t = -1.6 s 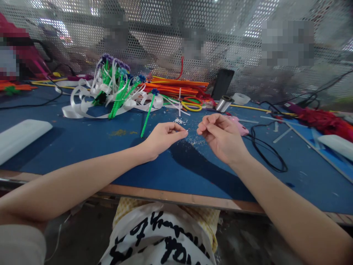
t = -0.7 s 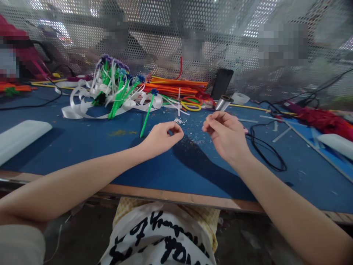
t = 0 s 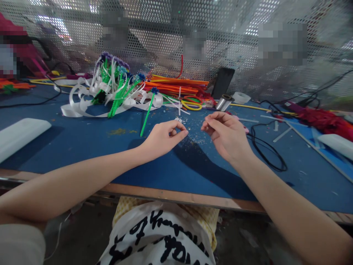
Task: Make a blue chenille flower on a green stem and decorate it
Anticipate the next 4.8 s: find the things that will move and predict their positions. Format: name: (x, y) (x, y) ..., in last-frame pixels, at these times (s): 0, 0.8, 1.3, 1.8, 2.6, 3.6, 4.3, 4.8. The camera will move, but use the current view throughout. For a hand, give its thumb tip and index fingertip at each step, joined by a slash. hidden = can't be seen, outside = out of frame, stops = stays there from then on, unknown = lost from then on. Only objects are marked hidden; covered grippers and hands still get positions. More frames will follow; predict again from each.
thin silver wire: (202, 121) (183, 129) (188, 131) (200, 117) (196, 121) (188, 131) (190, 132) (190, 134)
left hand: (187, 132)/(184, 135) (184, 120)/(181, 124) (195, 132)/(187, 136) (183, 120)/(181, 129) (169, 126)/(178, 117) (187, 130)/(186, 138) (189, 134)/(187, 135) (187, 136)/(188, 135)
right hand: (205, 119)/(210, 119) (187, 137)/(183, 131) (190, 131)/(188, 130) (222, 107)/(223, 111) (201, 119)/(202, 118) (191, 128)/(189, 130) (192, 129)/(191, 129) (196, 136)/(190, 137)

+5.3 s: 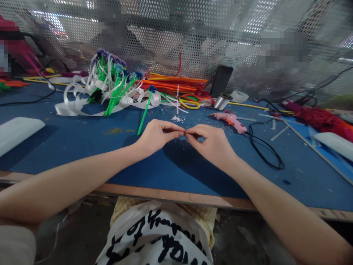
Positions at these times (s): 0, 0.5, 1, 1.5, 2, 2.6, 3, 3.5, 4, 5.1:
thin silver wire: (185, 132) (183, 132) (181, 133) (181, 134) (187, 130) (185, 131) (183, 132) (184, 132) (181, 132) (176, 139)
left hand: (184, 134)/(184, 132) (185, 134)/(182, 131) (180, 133)/(180, 130) (181, 133)/(180, 131) (188, 131)/(182, 128) (182, 131)/(175, 127) (181, 130)/(176, 127) (185, 131)/(179, 125) (180, 124)/(178, 121) (175, 125)/(176, 124)
right hand: (188, 135)/(182, 137) (184, 136)/(183, 132) (181, 141)/(180, 135) (182, 141)/(181, 137) (188, 129)/(191, 132) (190, 126)/(187, 125) (185, 135)/(181, 133) (182, 134)/(183, 138) (180, 139)/(181, 142) (178, 154)/(176, 159)

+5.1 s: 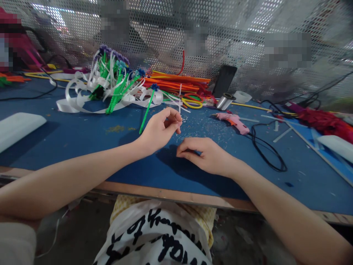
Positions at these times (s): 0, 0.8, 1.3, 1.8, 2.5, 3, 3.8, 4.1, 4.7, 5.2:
thin silver wire: (179, 138) (185, 126) (186, 128) (188, 129) (184, 129) (183, 130) (193, 130) (187, 130) stops
left hand: (178, 124)/(179, 124) (178, 121)/(173, 119) (179, 125)/(176, 121) (181, 128)/(177, 123) (179, 124)/(172, 122) (187, 123)/(175, 121) (192, 131)/(192, 133) (190, 127)/(188, 127) (185, 122)/(184, 125) (188, 126)/(186, 129)
right hand: (181, 154)/(178, 158) (193, 128)/(195, 132) (191, 128)/(195, 133) (193, 127)/(198, 129) (189, 134)/(188, 133) (183, 135)/(181, 141) (194, 130)/(194, 139) (188, 134)/(189, 143) (192, 127)/(190, 124) (192, 130)/(191, 124)

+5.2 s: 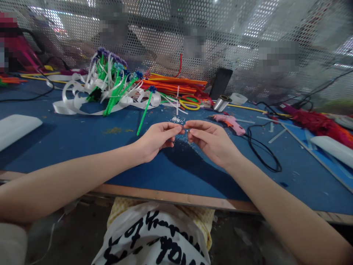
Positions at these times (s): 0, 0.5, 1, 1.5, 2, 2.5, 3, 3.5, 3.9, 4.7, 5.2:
thin silver wire: (185, 129) (184, 128) (184, 129) (189, 134) (190, 139) (185, 132) (186, 134) (184, 134) (182, 135) (182, 136) (184, 130)
left hand: (184, 128)/(183, 130) (182, 125)/(181, 128) (185, 127)/(182, 131) (189, 136)/(187, 135) (189, 140)/(189, 140) (185, 133)/(184, 136) (185, 136)/(184, 137) (187, 137)/(184, 136) (183, 135)/(182, 133) stops
right hand: (189, 132)/(187, 126) (187, 130)/(190, 136) (196, 121)/(191, 126) (193, 133)/(196, 125) (190, 142)/(190, 133) (188, 130)/(186, 132) (187, 133)/(186, 136) (186, 135)/(184, 137) (182, 141)/(181, 138) (184, 139)/(181, 139) (191, 127)/(185, 129)

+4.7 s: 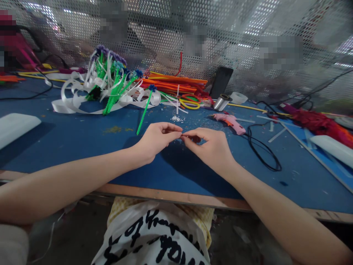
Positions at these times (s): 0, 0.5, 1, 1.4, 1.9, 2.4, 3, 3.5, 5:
left hand: (184, 134)/(182, 132) (184, 132)/(183, 129) (184, 129)/(184, 128) (185, 132)/(187, 130) (185, 132)/(184, 131) (188, 134)/(185, 134) (186, 133)/(185, 132) (189, 135)/(186, 132) (186, 126)/(185, 124)
right hand: (185, 138)/(181, 138) (191, 126)/(185, 128) (190, 126)/(187, 128) (188, 134)/(183, 138) (184, 133)/(183, 137) (180, 144)/(184, 138) (187, 138)/(188, 137) (188, 134)/(198, 129) (182, 135)/(183, 138)

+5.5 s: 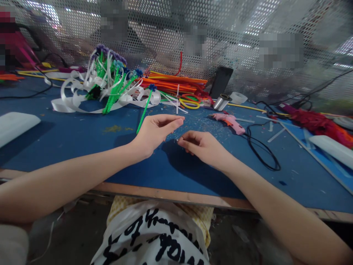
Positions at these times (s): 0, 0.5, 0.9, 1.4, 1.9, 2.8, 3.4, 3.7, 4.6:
thin silver wire: (181, 131) (178, 132) (174, 134) (184, 118) (179, 124) (188, 126) (190, 131) (187, 133) (182, 135)
left hand: (184, 121)/(184, 119) (181, 118)/(180, 119) (174, 115)/(174, 118) (164, 116)/(163, 115) (169, 122)/(167, 123) (171, 123)/(179, 113) (183, 139)/(184, 142) (181, 136)/(182, 139) (181, 135)/(182, 137)
right hand: (178, 142)/(178, 145) (178, 149)/(175, 153) (176, 157)/(174, 164) (207, 123)/(208, 128) (190, 126)/(192, 132) (191, 130)/(190, 124) (192, 128)/(198, 126) (188, 132)/(193, 129) (182, 141)/(186, 132)

